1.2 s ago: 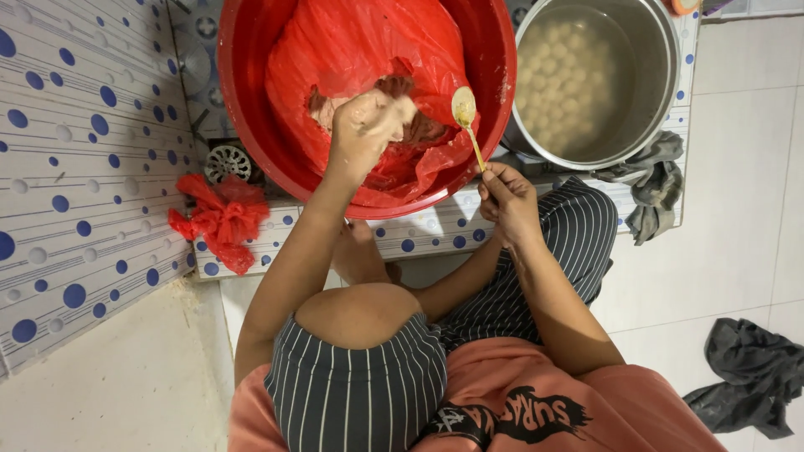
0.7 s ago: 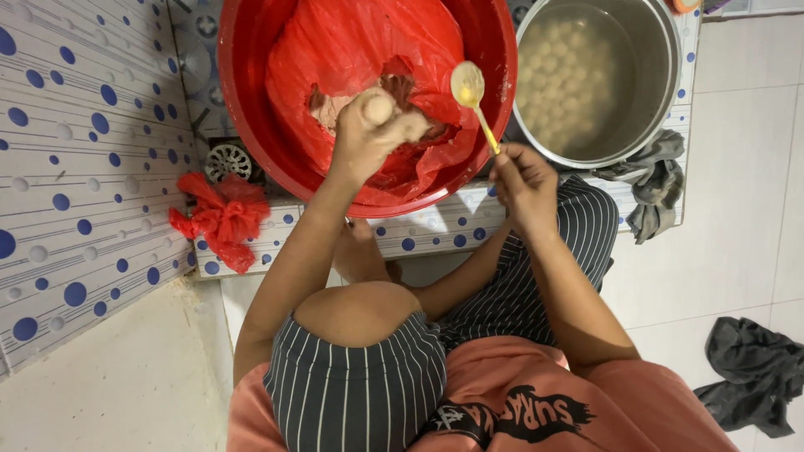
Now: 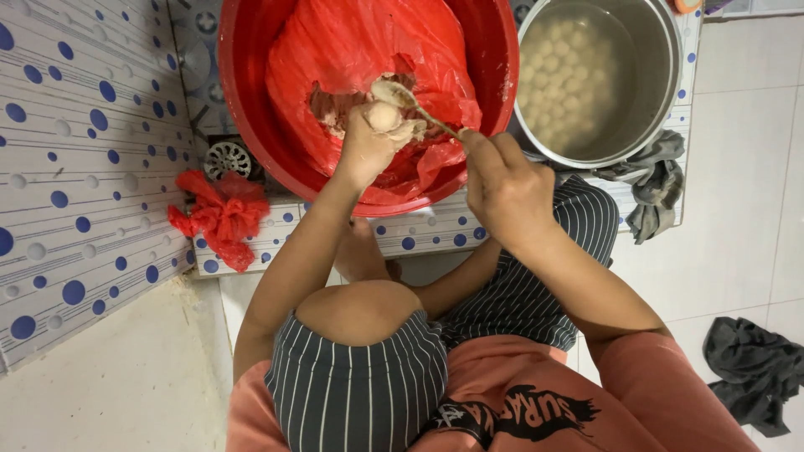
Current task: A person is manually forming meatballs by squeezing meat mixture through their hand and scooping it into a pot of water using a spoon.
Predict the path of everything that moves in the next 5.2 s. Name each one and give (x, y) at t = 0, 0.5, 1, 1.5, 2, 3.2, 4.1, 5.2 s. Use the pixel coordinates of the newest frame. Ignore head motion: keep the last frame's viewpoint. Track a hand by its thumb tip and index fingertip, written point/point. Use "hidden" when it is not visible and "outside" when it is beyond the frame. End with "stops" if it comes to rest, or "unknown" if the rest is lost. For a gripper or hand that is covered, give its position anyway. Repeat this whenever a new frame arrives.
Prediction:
gold metal spoon: (418, 110) (445, 146) (579, 125) (467, 113) (423, 149) (583, 92) (601, 107) (591, 86)
handful of pale meat paste: (397, 129) (386, 130) (379, 129) (383, 117) (380, 107) hidden hidden (369, 104)
pale round meatball: (382, 117) (423, 127) hidden hidden hidden hidden hidden hidden
left hand: (422, 124)/(405, 125) (394, 134)/(391, 136) (388, 136)/(382, 137) (403, 114)/(386, 118) (403, 109)/(388, 101) (369, 121)/(363, 124) (355, 125)/(340, 110) (370, 72)/(359, 68)
right hand: (478, 147)/(463, 138) (486, 169)/(478, 164) (598, 148)/(597, 141) (498, 155)/(493, 147) (463, 182)/(452, 175) (587, 137)/(581, 130) (595, 150)/(591, 143) (589, 130)/(579, 125)

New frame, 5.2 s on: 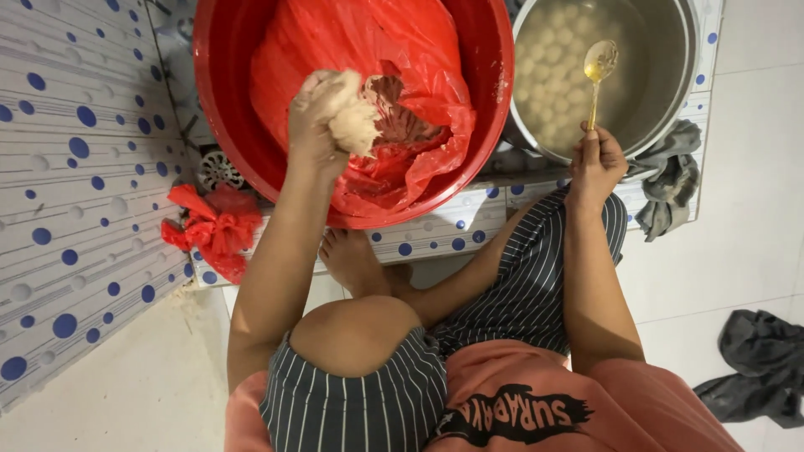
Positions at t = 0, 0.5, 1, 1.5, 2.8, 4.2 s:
gold metal spoon: (597, 83) (599, 83) (600, 82) (600, 84) (595, 86) (417, 107)
handful of pale meat paste: (350, 118) (381, 123) (381, 124) (382, 96) (390, 88) (387, 103)
left hand: (349, 84)/(338, 80) (379, 101)/(386, 97) (401, 110)/(387, 99) (414, 90)/(408, 79) (417, 71)/(414, 85) (422, 105)/(413, 93)
right hand: (593, 131)/(583, 125) (595, 131)/(585, 125) (596, 130)/(583, 127) (596, 132)/(584, 127) (592, 134)/(579, 132) (468, 146)/(457, 129)

